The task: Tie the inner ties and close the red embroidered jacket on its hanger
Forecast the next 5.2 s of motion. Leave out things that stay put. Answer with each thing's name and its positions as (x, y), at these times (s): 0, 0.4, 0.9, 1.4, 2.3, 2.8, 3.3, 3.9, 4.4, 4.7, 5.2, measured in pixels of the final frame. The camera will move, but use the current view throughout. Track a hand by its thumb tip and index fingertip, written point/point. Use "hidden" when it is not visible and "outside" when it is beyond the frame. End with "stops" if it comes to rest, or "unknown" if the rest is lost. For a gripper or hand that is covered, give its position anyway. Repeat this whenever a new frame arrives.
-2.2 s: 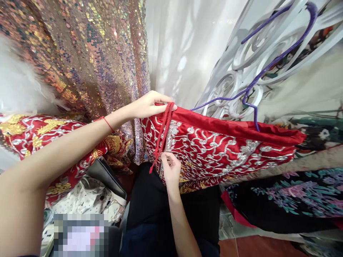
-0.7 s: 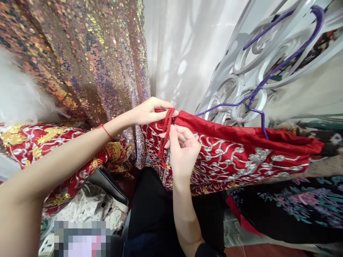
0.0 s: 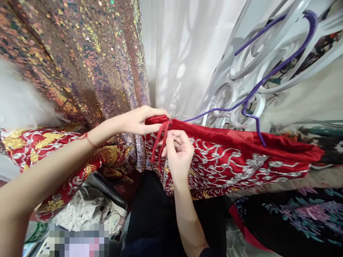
red skirt with silver embroidery and waist ties: (225, 161) (228, 165) (228, 166) (227, 166) (227, 167) (230, 169) (230, 170) (234, 171) (234, 170) (233, 170) (231, 168)
left hand: (168, 131)/(168, 128) (150, 183)/(150, 160) (162, 166)/(163, 166) (159, 173)/(166, 175) (157, 178)/(162, 172) (166, 162)/(166, 156) (161, 157)/(159, 154) (154, 161)/(157, 153) (146, 158)/(152, 170) (137, 163)/(147, 180) (141, 168)/(149, 185)
right hand: (168, 133)/(165, 138) (167, 146)/(164, 148) (169, 170)/(167, 171) (162, 171)/(160, 171) (163, 158)/(158, 168) (167, 160)/(164, 163) (166, 160)/(171, 158) (164, 157)/(161, 156) (160, 163)/(162, 151) (156, 169)/(158, 153) (170, 158)/(168, 155)

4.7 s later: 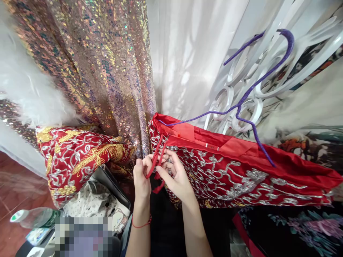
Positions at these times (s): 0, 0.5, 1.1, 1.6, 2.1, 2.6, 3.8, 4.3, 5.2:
red skirt with silver embroidery and waist ties: (229, 171) (230, 171) (230, 172) (230, 171) (226, 174) (224, 174) (226, 177) (219, 178) (225, 176)
left hand: (139, 158)/(148, 176) (144, 165)/(150, 182) (146, 161)/(146, 165) (154, 162)/(151, 160) (158, 150)/(160, 155) (153, 129)/(156, 129) (167, 126)/(168, 128) (156, 130)/(157, 128) (173, 147)/(168, 145)
right hand: (157, 166)/(160, 152) (171, 157)/(169, 155) (175, 157)/(172, 156) (176, 160)/(173, 156) (174, 159)/(170, 160) (182, 152)/(177, 152) (188, 131)/(187, 137) (191, 134)/(189, 140) (170, 140)/(162, 138)

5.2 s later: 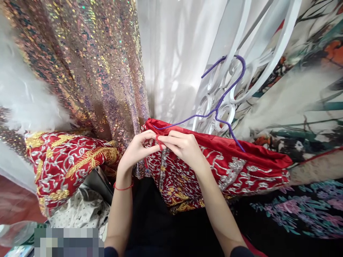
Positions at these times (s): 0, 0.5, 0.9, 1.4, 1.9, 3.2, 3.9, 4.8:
red skirt with silver embroidery and waist ties: (209, 170) (210, 169) (210, 172) (208, 170) (204, 173) (207, 174) (205, 174) (201, 163)
left hand: (166, 148)/(161, 146) (157, 137)/(157, 140) (154, 129)/(154, 129) (152, 128)/(152, 126) (150, 126)/(151, 125) (150, 132)/(152, 132) (163, 133)/(166, 133) (154, 120)/(155, 122)
right hand: (162, 141)/(155, 140) (167, 138)/(165, 138) (182, 136)/(180, 137) (186, 138)/(183, 140) (187, 139)/(184, 141) (185, 131)/(189, 143) (177, 142)/(182, 153) (265, 148)/(267, 153)

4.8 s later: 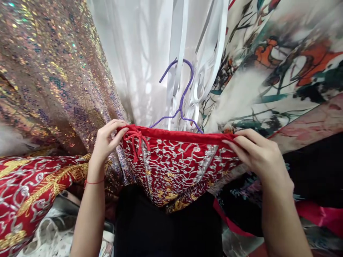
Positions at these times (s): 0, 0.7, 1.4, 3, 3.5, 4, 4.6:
red skirt with silver embroidery and waist ties: (180, 163) (177, 170) (187, 177) stops
red jacket with gold embroidery: (35, 189) (35, 189) outside (92, 173) (106, 177) (97, 169) (119, 181)
left hand: (126, 129)/(128, 129) (124, 137)/(124, 133) (3, 250)/outside (79, 112)/(76, 111) (100, 118)/(97, 116) (78, 124)/(78, 134) (130, 132)/(133, 135)
right hand: (228, 141)/(230, 145) (218, 137)/(229, 126) (54, 224)/(46, 219) (105, 147)/(110, 148) (111, 121)/(109, 112) (134, 112)/(125, 109) (140, 140)/(131, 131)

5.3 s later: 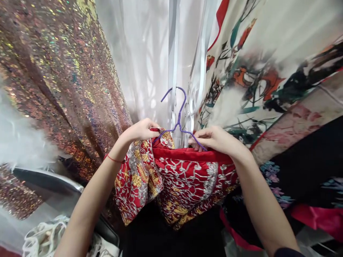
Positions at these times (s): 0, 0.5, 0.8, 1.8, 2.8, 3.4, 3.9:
red skirt with silver embroidery and waist ties: (190, 182) (190, 182) (190, 182) (190, 182) (190, 182) (197, 195) (189, 221)
red jacket with gold embroidery: (138, 177) (141, 179) (140, 175) (135, 153) (136, 156) (148, 175) (232, 209)
left hand: (159, 136)/(160, 141) (169, 129)/(173, 134) (166, 130)/(170, 131) (122, 173)/(120, 168) (141, 167)/(140, 171) (245, 211)/(213, 181) (232, 229)/(193, 197)
right hand: (188, 142)/(193, 150) (187, 149)/(190, 151) (191, 145)/(195, 148) (196, 141)/(198, 144) (221, 146)/(228, 151) (231, 162)/(237, 167) (283, 193)/(302, 202)

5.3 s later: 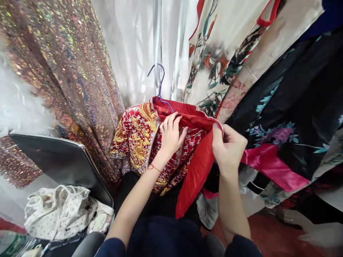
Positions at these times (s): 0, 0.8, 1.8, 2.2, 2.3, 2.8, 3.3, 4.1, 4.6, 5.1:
red skirt with silver embroidery and waist ties: (177, 153) (174, 153) (163, 154) (153, 156) stops
red jacket with gold embroidery: (158, 143) (157, 143) (157, 145) (159, 147) (159, 149) (159, 148) (161, 149) (157, 148) (160, 147) (168, 143)
left hand: (186, 129)/(181, 122) (188, 128)/(181, 135) (178, 139)/(172, 127) (164, 149)/(164, 139) (158, 149)/(163, 142) (154, 137)/(156, 141) (147, 136)/(144, 133) (133, 113)/(129, 122) (133, 146)/(132, 142) (144, 168)/(145, 173)
right hand: (215, 126)/(218, 142) (213, 120)/(218, 137) (187, 131)/(187, 142) (163, 138)/(165, 142) (169, 136)/(168, 138) (190, 129)/(197, 132) (188, 127)/(199, 123) (176, 116)/(182, 120) (171, 156)/(170, 159) (159, 175)/(157, 176)

